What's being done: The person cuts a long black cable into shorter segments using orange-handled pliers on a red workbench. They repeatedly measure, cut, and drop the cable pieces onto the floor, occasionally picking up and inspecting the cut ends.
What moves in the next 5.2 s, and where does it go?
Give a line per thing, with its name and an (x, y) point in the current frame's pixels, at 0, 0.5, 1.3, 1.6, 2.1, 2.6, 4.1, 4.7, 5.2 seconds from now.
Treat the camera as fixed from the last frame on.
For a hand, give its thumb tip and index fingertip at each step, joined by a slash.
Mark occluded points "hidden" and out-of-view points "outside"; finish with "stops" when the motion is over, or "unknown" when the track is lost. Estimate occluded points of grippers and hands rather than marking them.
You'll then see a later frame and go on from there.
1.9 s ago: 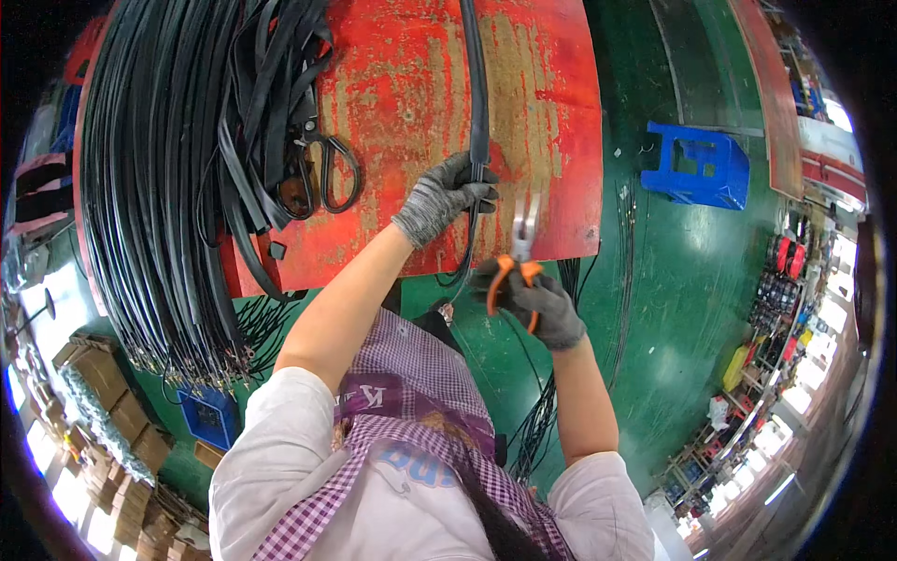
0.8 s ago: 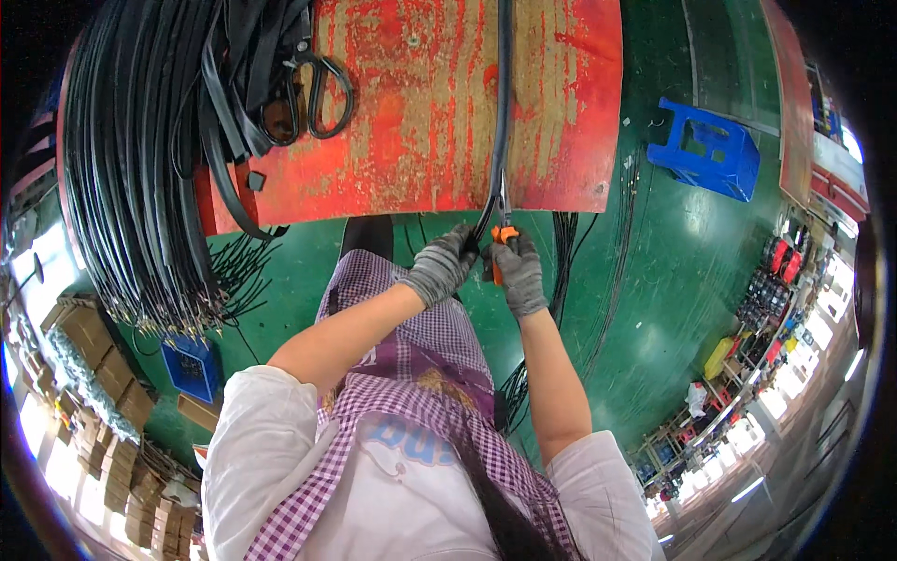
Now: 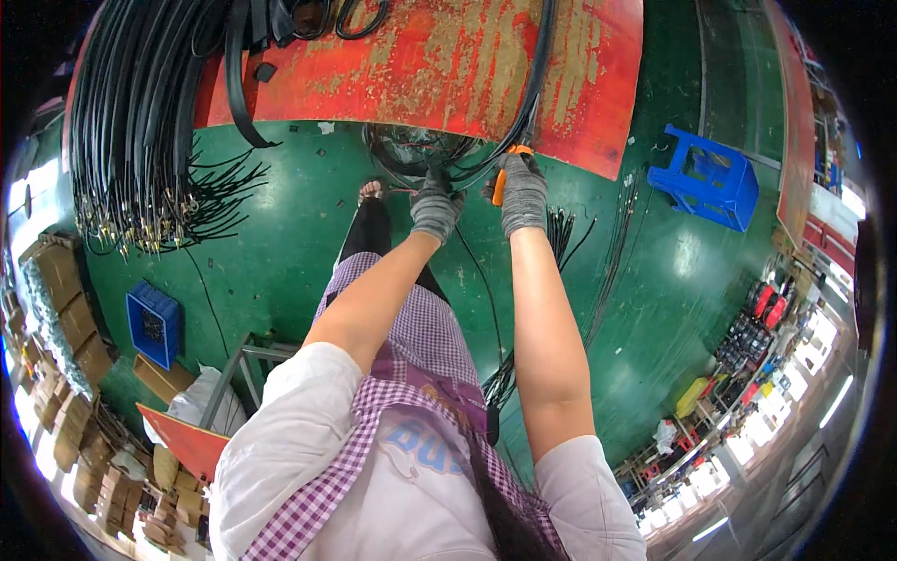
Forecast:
orange-handled pliers: (520, 150) (517, 157) (505, 136) (494, 131) (509, 129) (490, 99) (489, 104) (505, 134) (508, 136)
long black sleeved cable: (537, 84) (526, 99) (513, 66) (497, 59) (524, 37) (518, 44) (517, 33) (503, 64) (511, 62)
left hand: (459, 196)/(445, 171) (453, 250)/(440, 249) (452, 288)/(446, 290) (419, 288)/(424, 288) (414, 276)/(411, 277) (409, 269)/(408, 273) (407, 276)/(404, 281) (429, 249)/(429, 256) (438, 276)/(440, 275)
right hand: (505, 154)/(504, 159) (505, 163)/(499, 171) (495, 143)/(493, 147) (483, 140)/(477, 144) (508, 139)/(502, 141) (475, 128)/(468, 131) (483, 133)/(474, 127) (496, 145)/(494, 154) (499, 143)/(491, 153)

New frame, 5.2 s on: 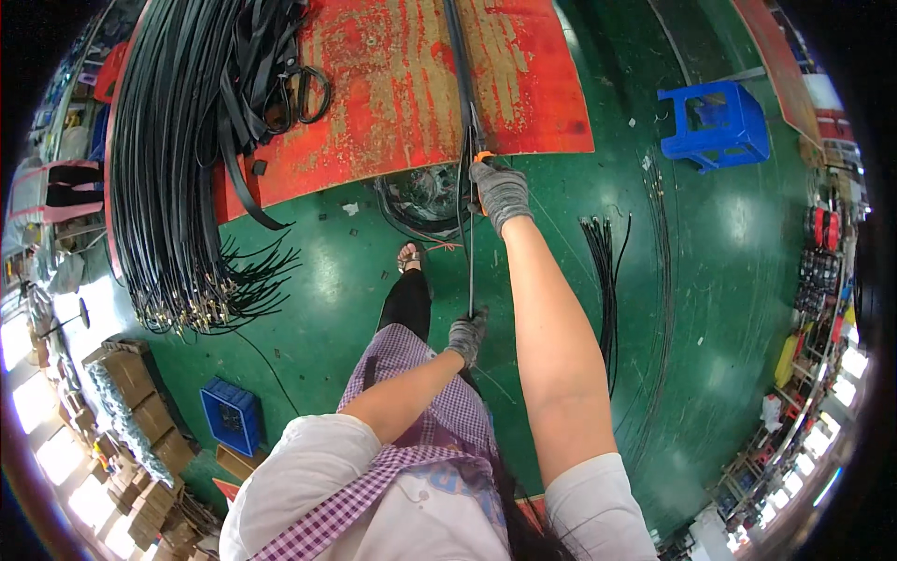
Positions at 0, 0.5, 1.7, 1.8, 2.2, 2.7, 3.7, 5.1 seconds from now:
orange-handled pliers: (482, 156) (488, 157) (475, 159) (472, 158) (480, 157) (479, 156) (479, 161) (494, 103)
long black sleeved cable: (464, 91) (472, 86) outside outside outside (464, 45) (458, 58) outside
left hand: (479, 312)/(482, 313) (473, 302)/(473, 306) (431, 261)/(425, 255) (428, 256)/(423, 250) (453, 215)/(452, 207) (451, 235)/(451, 211) (413, 137)/(410, 121) (468, 103)/(465, 114)
right hand: (475, 164)/(475, 178) (479, 164)/(476, 178) (468, 169)/(476, 175) (468, 166)/(475, 175) (466, 165)/(476, 172) (468, 173)/(472, 175) (473, 168)/(476, 176) (483, 115)/(484, 128)

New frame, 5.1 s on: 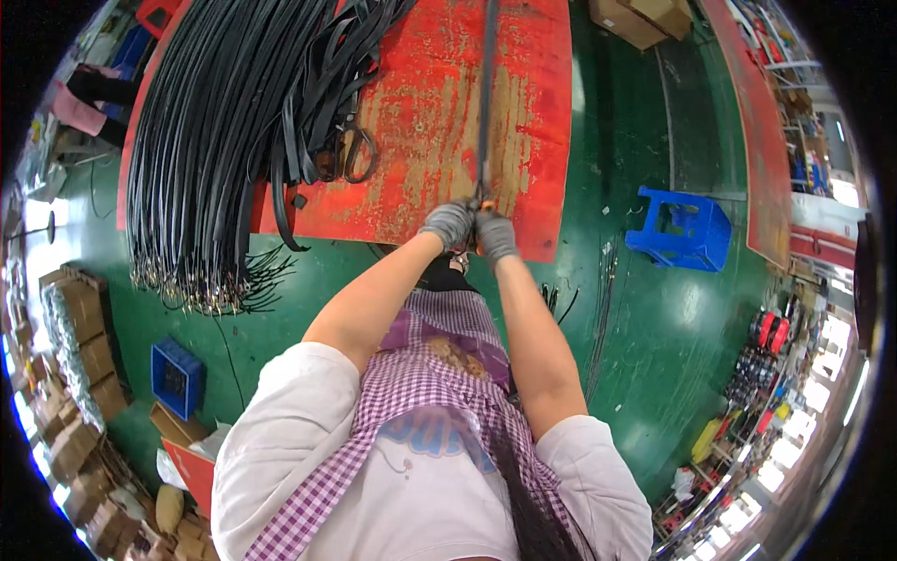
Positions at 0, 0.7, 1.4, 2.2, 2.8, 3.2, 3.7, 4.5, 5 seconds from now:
orange-handled pliers: (485, 205) (474, 198) (473, 199) (480, 195) (473, 197) (472, 198) (441, 145) (432, 114) (432, 114)
large black scissors: (349, 132) (349, 132) (349, 132) (349, 132) (349, 132) (349, 132) (349, 132) (362, 154) (460, 260)
long black sleeved cable: (486, 101) (478, 91) (496, 15) (497, 15) (494, 10) (493, 11) (458, 27) (472, 71) (480, 106)
thin black pull wire: hidden hidden hidden hidden hidden hidden (452, 223) (441, 272) (445, 277)
left hand: (466, 201)/(461, 205) (457, 202)/(459, 204) (457, 212)/(460, 212) (450, 235)/(449, 232) (458, 209)/(454, 203) (463, 201)/(459, 197) (463, 231)/(457, 227) (431, 310)/(430, 302) (434, 310)/(433, 304)
right hand: (474, 214)/(472, 222) (467, 212)/(467, 217) (463, 211)/(466, 213) (472, 205)/(476, 211) (461, 206)/(463, 211) (465, 211)/(465, 213) (443, 161)/(457, 158) (362, 190)/(386, 147) (456, 267)/(453, 275)

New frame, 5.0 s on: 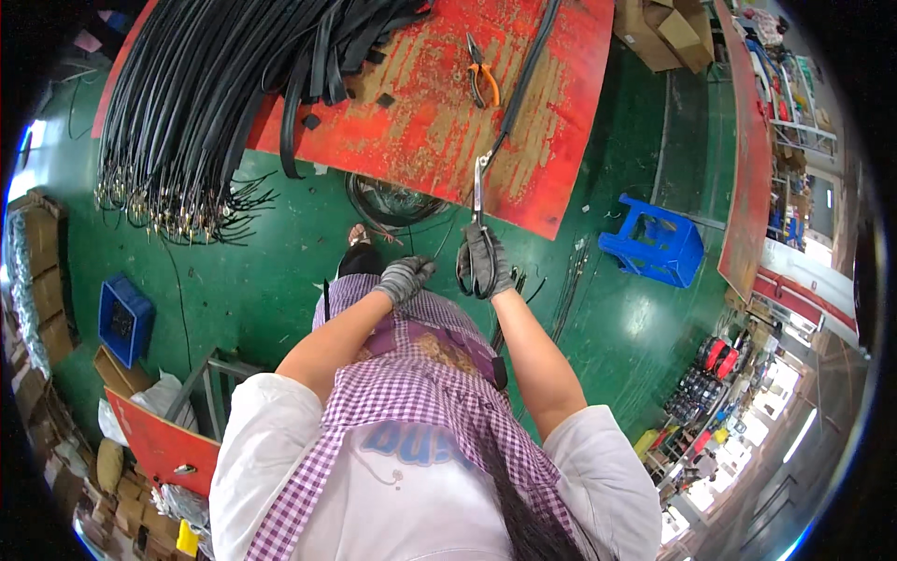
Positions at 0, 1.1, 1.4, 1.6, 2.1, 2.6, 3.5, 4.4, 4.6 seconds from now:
large black scissors: (478, 217) (470, 213) (471, 216) (467, 209) (467, 210) (466, 208) (503, 283) (462, 239) (419, 127)
long black sleeved cable: (526, 77) (527, 70) (556, 39) (558, 10) (544, 41) (538, 44) (533, 49) (540, 40) (540, 40)
thin black pull wire: (446, 236) (444, 265) (447, 267) (441, 265) (444, 262) (445, 265) (443, 244) (415, 268) (391, 267)
left hand: (429, 267)/(427, 262) (441, 283)/(442, 275) (438, 277)/(443, 272) (437, 274)/(441, 272) (438, 268)/(440, 265) (441, 269)/(444, 265) (432, 274)/(436, 273) (404, 293)/(404, 289) (399, 290)/(400, 285)
right hand: (471, 225)/(462, 232) (470, 211)/(453, 222) (468, 209)/(453, 220) (467, 208)/(451, 217) (469, 204)/(456, 222) (470, 202)/(454, 212) (503, 294)/(500, 283) (443, 239)/(449, 228) (414, 145)/(426, 131)

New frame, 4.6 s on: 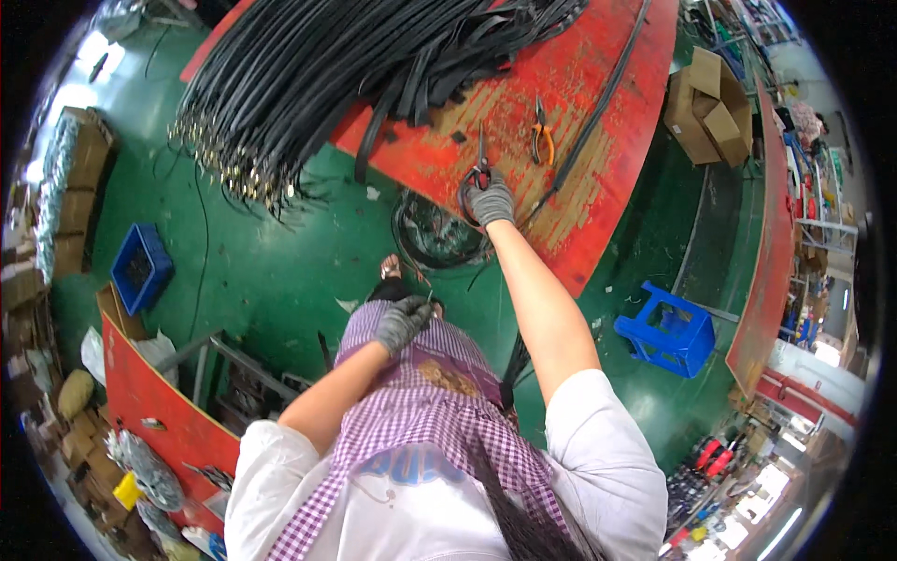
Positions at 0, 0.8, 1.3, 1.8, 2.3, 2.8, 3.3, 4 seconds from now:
long black sleeved cable: (603, 104) (628, 72) (690, 36) outside outside (386, 19) (332, 80) (318, 118)
thin black pull wire: (428, 288) (512, 322) (548, 294) (533, 278) (487, 279) (469, 278) (464, 271) (465, 279)
left hand: (429, 310)/(431, 307) (549, 187)/(541, 175) (650, 52)/(656, 58) outside (317, 90)/(313, 96) (321, 118)/(322, 122) (318, 147)/(320, 151) (298, 178)/(293, 190)
right hand: (473, 184)/(486, 175) (500, 345)/(502, 337) (541, 322)/(539, 303) (527, 302)/(523, 302) (470, 319)/(476, 301) (457, 322)/(459, 300) (456, 309)/(457, 310) (457, 324)/(456, 305)

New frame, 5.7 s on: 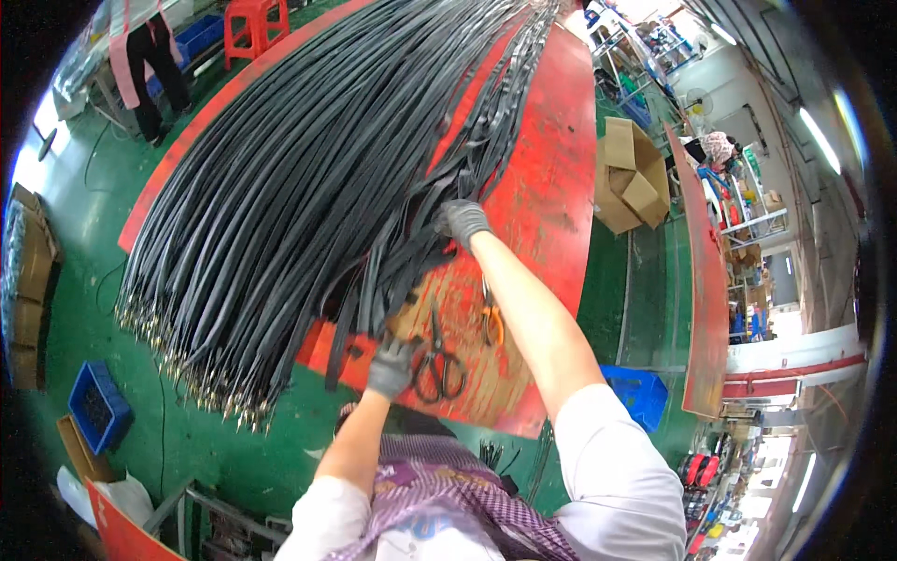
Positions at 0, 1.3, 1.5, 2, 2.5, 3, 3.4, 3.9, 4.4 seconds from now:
flat black cable sleeve: hidden (454, 112) (448, 118) (551, 58) (605, 151) (557, 234) (569, 276) (569, 276) hidden
thin black pull wire: hidden hidden hidden hidden hidden hidden (446, 441) (477, 497) (524, 504)
left hand: (409, 357)/(415, 345) (405, 369)/(406, 361) (404, 368)/(404, 360) (403, 360)/(406, 350) (396, 357)/(400, 350) (399, 352)/(400, 346) (440, 436)/(439, 433) (483, 494)/(477, 487) (529, 505)/(522, 503)
right hand: (446, 212)/(448, 214) (437, 138)/(445, 140) (428, 147)/(431, 148) (571, 34)/(568, 34) (610, 166)/(604, 168) (517, 333)/(512, 339) (492, 446)/(486, 444) (466, 556)/(462, 555) (486, 550)/(479, 550)

